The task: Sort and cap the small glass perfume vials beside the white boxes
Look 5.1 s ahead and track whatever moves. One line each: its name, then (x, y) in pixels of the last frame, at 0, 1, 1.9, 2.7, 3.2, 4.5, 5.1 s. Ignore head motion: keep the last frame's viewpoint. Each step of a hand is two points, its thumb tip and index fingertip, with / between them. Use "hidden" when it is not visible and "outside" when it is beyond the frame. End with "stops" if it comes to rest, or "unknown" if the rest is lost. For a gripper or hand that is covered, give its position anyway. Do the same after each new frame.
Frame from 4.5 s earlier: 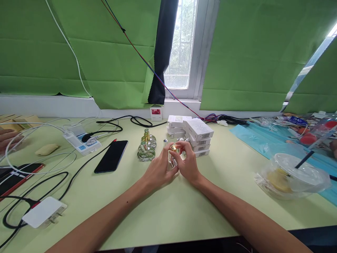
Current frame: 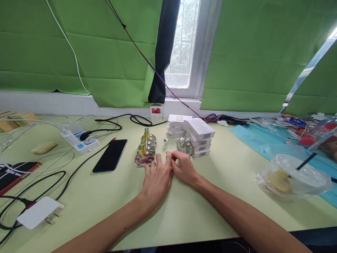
clear glass perfume bottle: (181, 145) (180, 146) (175, 149) (172, 152) stops
left hand: (167, 166)/(168, 155) (172, 169)/(170, 169) (171, 167)/(170, 165) (171, 164)/(167, 144) stops
right hand: (171, 159)/(171, 164) (176, 152)/(176, 138) (174, 154)/(171, 146) (176, 154)/(173, 143) (179, 147)/(180, 143) (180, 157)/(174, 148) (178, 161)/(171, 151)

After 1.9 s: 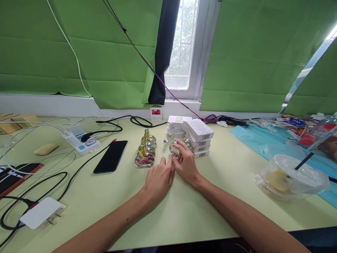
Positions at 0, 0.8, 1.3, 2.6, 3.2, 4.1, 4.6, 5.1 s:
clear glass perfume bottle: (174, 150) (171, 152) stops
left hand: (171, 168)/(170, 166) (171, 164)/(167, 145) (173, 164)/(169, 145) (164, 164)/(168, 147) (168, 163)/(168, 146) stops
right hand: (174, 155)/(170, 147) (175, 154)/(173, 144) (179, 148)/(179, 144) (180, 158)/(173, 149) (178, 162)/(170, 152) (178, 161)/(170, 150) (179, 160)/(172, 147) (179, 162)/(175, 139)

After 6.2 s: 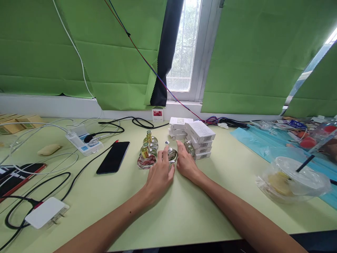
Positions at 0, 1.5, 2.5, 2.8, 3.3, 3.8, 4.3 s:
right hand: (181, 161)/(176, 140) (183, 159)/(178, 143) (185, 157)/(180, 142) (185, 157)/(180, 142) (184, 159)/(179, 144) (183, 154)/(178, 152) (179, 151)/(173, 150)

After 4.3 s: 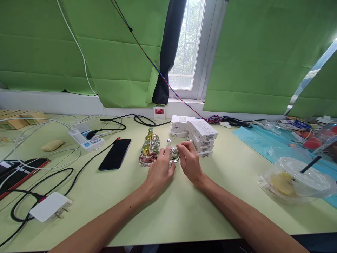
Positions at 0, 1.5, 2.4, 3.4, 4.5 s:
silver spray pump cap: (176, 146) (169, 142) (170, 144) (171, 145) (172, 148)
right hand: (181, 149)/(174, 148) (177, 148)/(171, 143) (176, 149)/(169, 147) (175, 150)/(169, 145) (176, 154)/(168, 146)

